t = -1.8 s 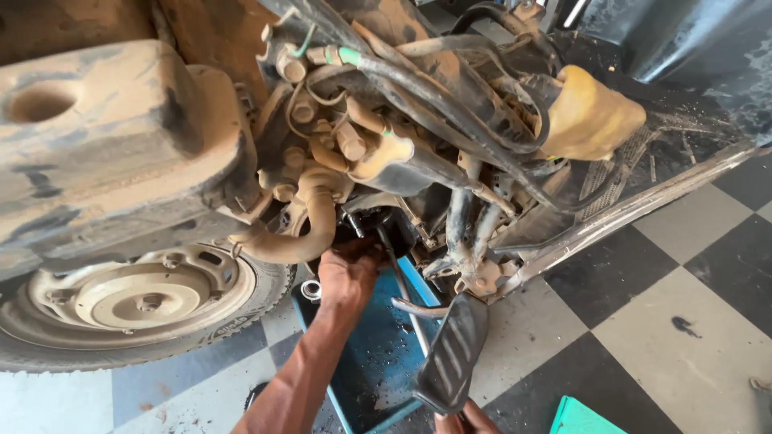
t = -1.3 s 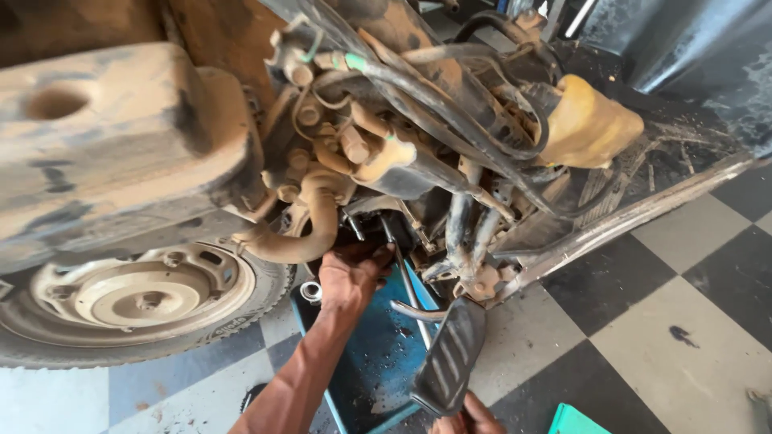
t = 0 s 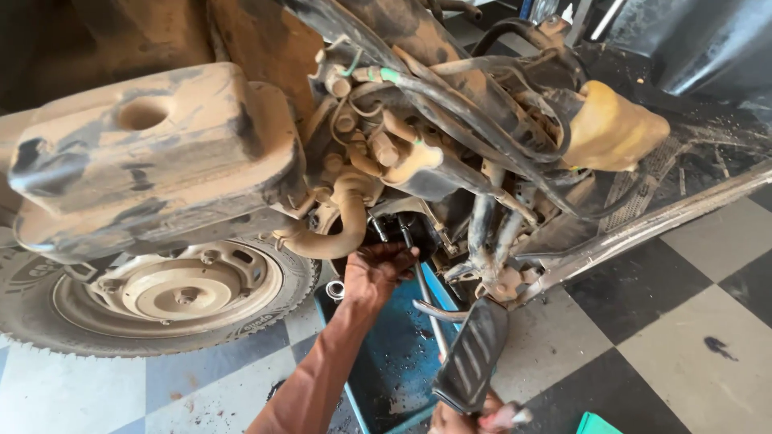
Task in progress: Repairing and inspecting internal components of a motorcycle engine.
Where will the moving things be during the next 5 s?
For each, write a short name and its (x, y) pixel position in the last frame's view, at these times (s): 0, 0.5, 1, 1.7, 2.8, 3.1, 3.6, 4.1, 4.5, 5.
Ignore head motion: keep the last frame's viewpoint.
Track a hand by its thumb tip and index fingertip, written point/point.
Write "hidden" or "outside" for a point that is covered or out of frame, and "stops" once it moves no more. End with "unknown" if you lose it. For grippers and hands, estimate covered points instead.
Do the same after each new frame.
left hand: (417, 252)/(414, 253) (415, 257)/(415, 263) (415, 254)/(414, 258) (410, 265)/(408, 268) (408, 257)/(408, 256) (417, 259)/(415, 253) (419, 264)/(415, 268) (415, 258)/(412, 258) (404, 259)/(404, 254) (406, 255)/(401, 243)

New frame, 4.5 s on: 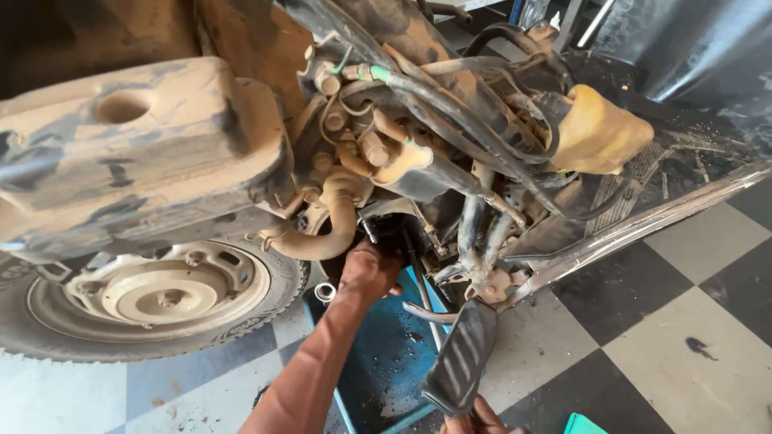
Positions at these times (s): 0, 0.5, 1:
left hand: (394, 257)/(394, 252) (396, 254)/(391, 242) (396, 274)/(391, 258)
right hand: (476, 403)/(451, 376) (457, 405)/(456, 385) unknown

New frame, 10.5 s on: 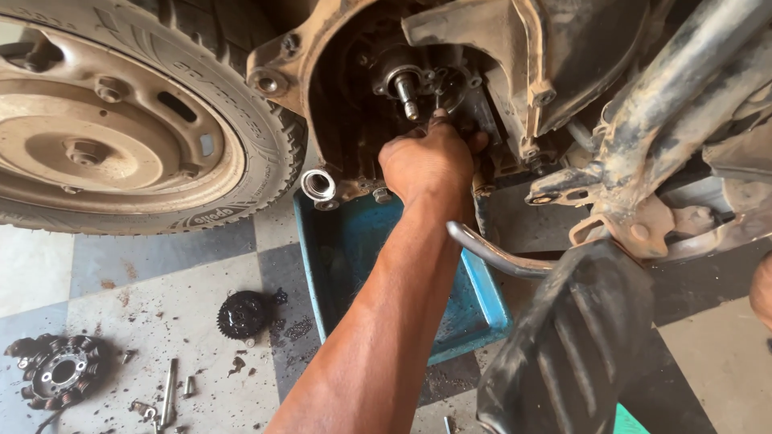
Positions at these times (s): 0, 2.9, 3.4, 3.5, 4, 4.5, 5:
T-handle socket wrench with red grip: hidden outside outside outside (496, 374) (527, 389) (516, 370)
left hand: (442, 111)/(451, 130) (435, 172)/(454, 180) (446, 395)/(445, 402) (446, 399)/(443, 403) (485, 376)/(490, 333) (461, 254)/(478, 234) (464, 283)/(468, 249)

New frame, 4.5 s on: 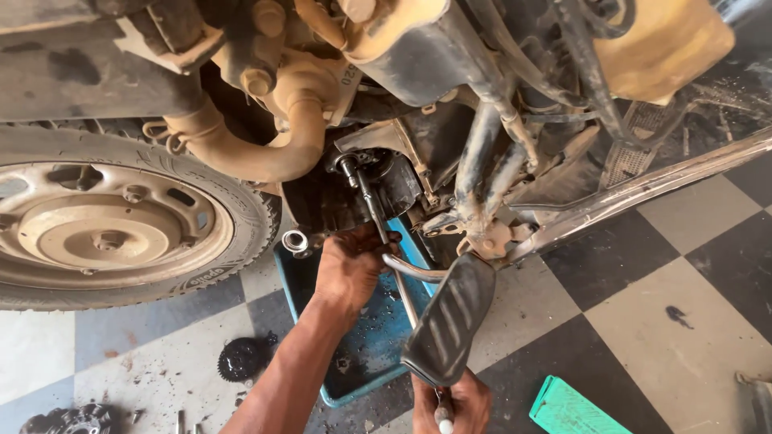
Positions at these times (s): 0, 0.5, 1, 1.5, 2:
T-handle socket wrench with red grip: (409, 307) (405, 301) (407, 286) (420, 286) (416, 282)
left hand: (393, 255)/(403, 240) (395, 272)/(398, 251) (437, 342)/(414, 293) (426, 313)/(436, 308) (423, 277)/(439, 295)
right hand: (416, 359)/(425, 343) (416, 373)/(422, 348) (476, 351)/(405, 349) (471, 433)/(491, 414) (441, 427)/(477, 389)

